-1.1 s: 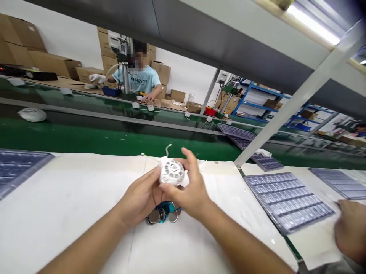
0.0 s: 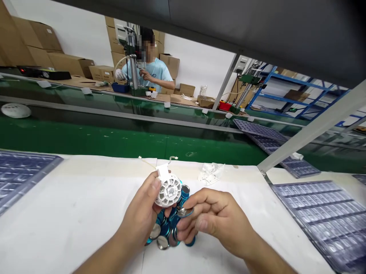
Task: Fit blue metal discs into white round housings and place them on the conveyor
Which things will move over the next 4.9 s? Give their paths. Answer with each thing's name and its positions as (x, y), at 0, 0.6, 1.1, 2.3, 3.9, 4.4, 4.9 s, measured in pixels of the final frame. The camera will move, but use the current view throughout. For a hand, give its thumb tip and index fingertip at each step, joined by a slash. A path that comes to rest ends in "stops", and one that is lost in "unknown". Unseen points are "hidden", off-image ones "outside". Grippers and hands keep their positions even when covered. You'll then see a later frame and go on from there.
white round housing: (168, 190) (177, 194) (181, 197) (155, 183) (74, 109) stops
white round housing: hidden hidden hidden hidden (338, 197) (339, 191) (188, 193)
blue metal disc: (185, 212) (187, 202) (187, 202) (152, 180) (70, 108) stops
left hand: (162, 175)/(171, 182) (178, 191)/(175, 177) (187, 203)/(177, 181) (162, 173)/(161, 176) (181, 208)/(180, 184) unknown
right hand: (191, 218)/(185, 214) (192, 209)/(186, 206) (187, 208)/(190, 194) (198, 183)/(191, 186) (206, 184)/(198, 180) (328, 182)/(340, 182) (186, 197)/(202, 156)

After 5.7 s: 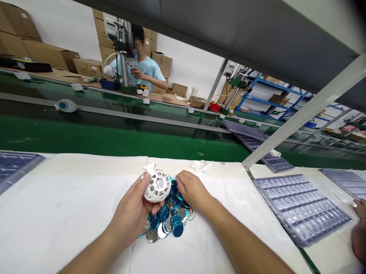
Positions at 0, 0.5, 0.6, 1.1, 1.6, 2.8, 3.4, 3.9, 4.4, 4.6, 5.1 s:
white round housing: (157, 186) (162, 189) (162, 187) (160, 187) (161, 191) (164, 206) (163, 205) (158, 198) (162, 193) (162, 192) (164, 187)
blue metal disc: hidden (190, 172) (190, 176) (191, 187) stops
crumpled white wiping cloth: (201, 167) (199, 168) (199, 168) (197, 168) (189, 178) (181, 190) (181, 192) (195, 180) (196, 173) (198, 167) (199, 167)
left hand: (152, 171)/(160, 185) (155, 182)/(162, 173) (157, 187)/(162, 173) (162, 196)/(160, 172) (166, 193)/(165, 175) (171, 199)/(176, 188) (173, 196)/(176, 191) (157, 201)/(171, 187) (159, 196)/(167, 181) (157, 191)/(166, 179) (161, 187)/(163, 173)
right hand: (178, 179)/(178, 187) (191, 170)/(186, 170) (192, 174)/(188, 171) (199, 174)/(194, 172) (203, 182)/(192, 182) (186, 204)/(178, 210) (187, 207)/(179, 216) (206, 177)/(203, 175) (200, 189)/(196, 190) (201, 182)/(196, 181) (191, 185)/(186, 188)

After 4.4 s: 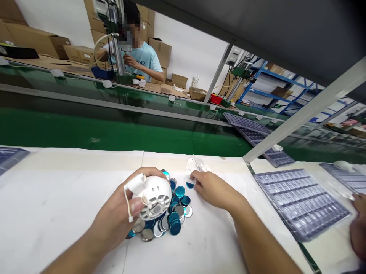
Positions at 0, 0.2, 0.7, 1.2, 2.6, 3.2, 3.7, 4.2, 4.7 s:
white round housing: (153, 197) (154, 195) (158, 188) (157, 191) (154, 202) (161, 206) (155, 202) (152, 203) (151, 195)
blue metal disc: (190, 184) (190, 184) (190, 184) (172, 200) (162, 213) (163, 214) (156, 214) (157, 215) (154, 203)
crumpled white wiping cloth: (195, 168) (197, 162) (198, 163) (198, 163) (198, 163) (198, 163) (191, 168) (166, 193) (182, 202)
left hand: (151, 198)/(162, 179) (150, 191)/(161, 176) (155, 187)/(159, 170) (155, 199)/(160, 172) (170, 213)/(156, 182) (172, 220)/(156, 204) (172, 214)/(164, 180) (165, 217)/(163, 191) (164, 204)/(160, 187)
right hand: (199, 185)/(195, 185) (200, 177)/(195, 176) (189, 183)/(184, 185) (177, 195)/(180, 195) (166, 212)/(170, 184) (170, 209)/(152, 186) (195, 172)/(193, 173) (180, 214)/(163, 203) (190, 198)/(179, 195)

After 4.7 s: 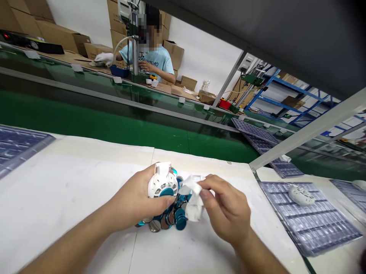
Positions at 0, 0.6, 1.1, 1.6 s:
white round housing: (163, 187) (165, 198) (165, 200) (160, 199)
blue metal disc: (166, 194) (168, 209) (166, 214) (164, 217)
crumpled white wiping cloth: (193, 196) (184, 205) (176, 213) (211, 194)
left hand: (176, 197)/(172, 181) (175, 218)/(174, 197) (163, 216)/(169, 204) (168, 223)/(178, 189)
right hand: (200, 193)/(191, 189) (192, 215)/(178, 210) (186, 217)/(175, 226) (215, 179)/(218, 181)

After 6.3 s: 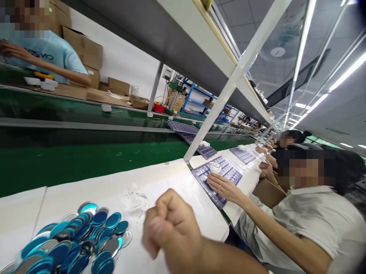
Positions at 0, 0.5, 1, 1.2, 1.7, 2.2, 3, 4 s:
white round housing: hidden (215, 178) (213, 183) (141, 226) (29, 248) (56, 244) (63, 247) outside
blue metal disc: hidden hidden hidden hidden (109, 229) (106, 231) (73, 258) outside
right hand: (148, 227)/(152, 229) (226, 181)/(223, 187) (205, 184)/(222, 171) (145, 236)/(168, 185) (114, 228)/(114, 231) (105, 229)/(106, 232) (89, 253)/(78, 254) outside/(52, 259)

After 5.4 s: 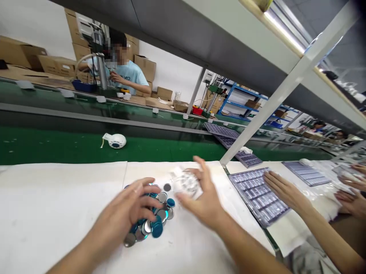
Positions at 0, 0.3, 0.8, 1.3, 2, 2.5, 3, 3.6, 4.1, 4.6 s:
white round housing: (186, 185) (131, 187) (135, 193) (141, 197) (142, 199) (122, 170) (115, 159) (69, 119) stops
white round housing: (306, 162) (306, 162) (306, 162) (306, 162) (306, 162) (306, 162) (260, 175) (126, 188) (130, 187) (140, 190)
blue metal disc: (167, 187) (166, 187) (172, 185) (155, 204) (154, 223) hidden hidden hidden hidden hidden
blue metal disc: hidden hidden hidden hidden hidden hidden hidden hidden (164, 190) (154, 204)
left hand: (143, 181)/(150, 182) (129, 176)/(140, 183) (134, 180)/(146, 185) (143, 190)/(150, 189) (151, 216)/(155, 195) unknown
right hand: (182, 189)/(198, 158) (169, 188)/(163, 188) (174, 181)/(170, 183) (158, 205)/(154, 202) (156, 219)/(147, 196) (239, 173)/(244, 182) (256, 170)/(265, 167) (161, 190)/(154, 187) (165, 189)/(162, 199) (157, 204)/(151, 201)

